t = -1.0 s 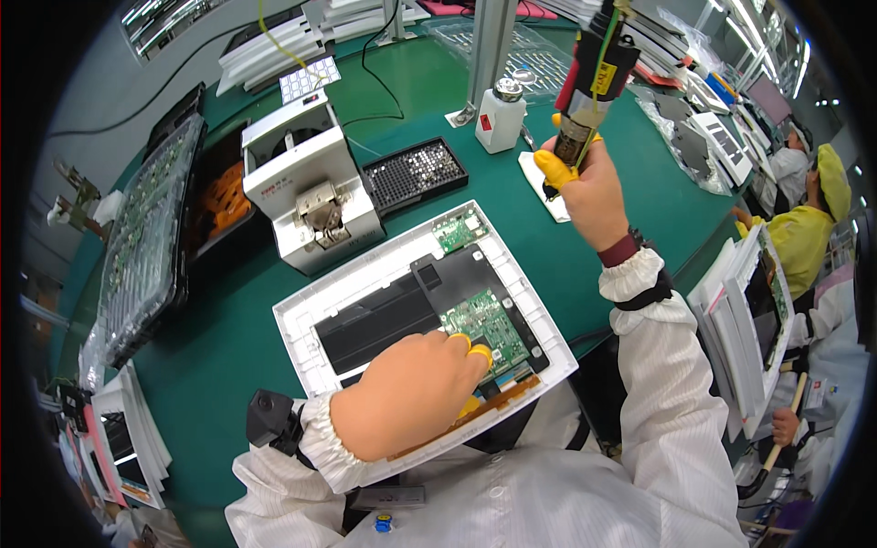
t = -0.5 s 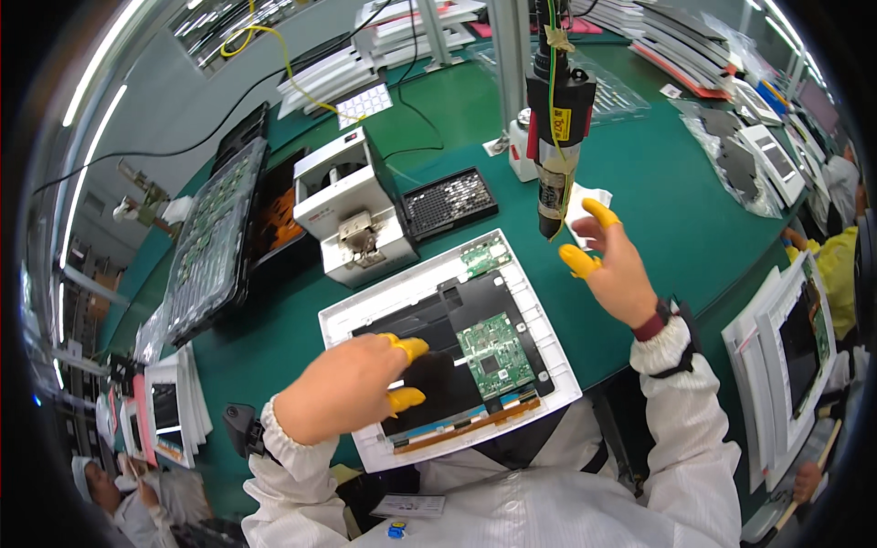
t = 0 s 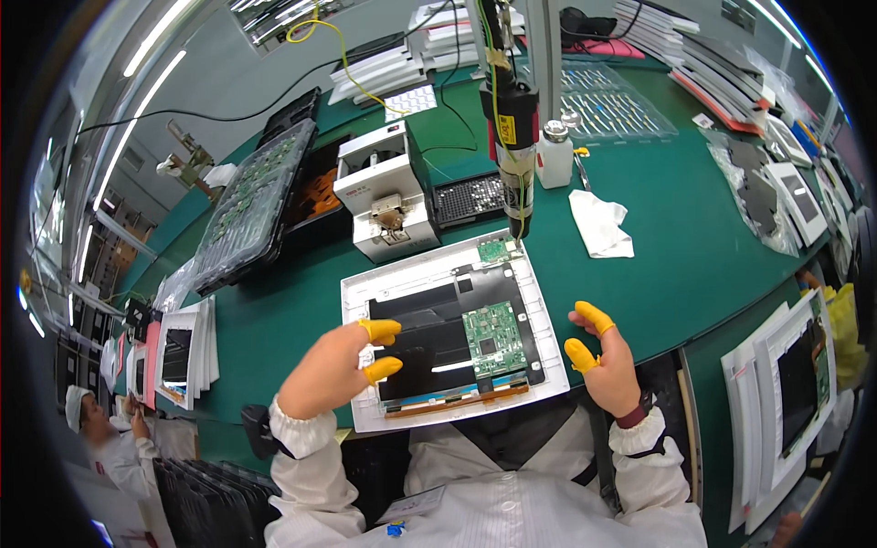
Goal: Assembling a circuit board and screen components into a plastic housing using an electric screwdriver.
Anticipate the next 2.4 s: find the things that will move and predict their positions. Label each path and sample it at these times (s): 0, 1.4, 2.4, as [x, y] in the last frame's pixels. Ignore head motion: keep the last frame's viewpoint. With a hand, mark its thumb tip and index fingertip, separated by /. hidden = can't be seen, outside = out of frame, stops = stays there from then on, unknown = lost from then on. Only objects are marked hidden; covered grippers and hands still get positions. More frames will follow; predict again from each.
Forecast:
left hand: [392, 368]/[392, 332] [343, 384]/[331, 368] [342, 385]/[339, 370]
right hand: [570, 348]/[583, 310] [603, 279]/[600, 277] [624, 236]/[625, 235]

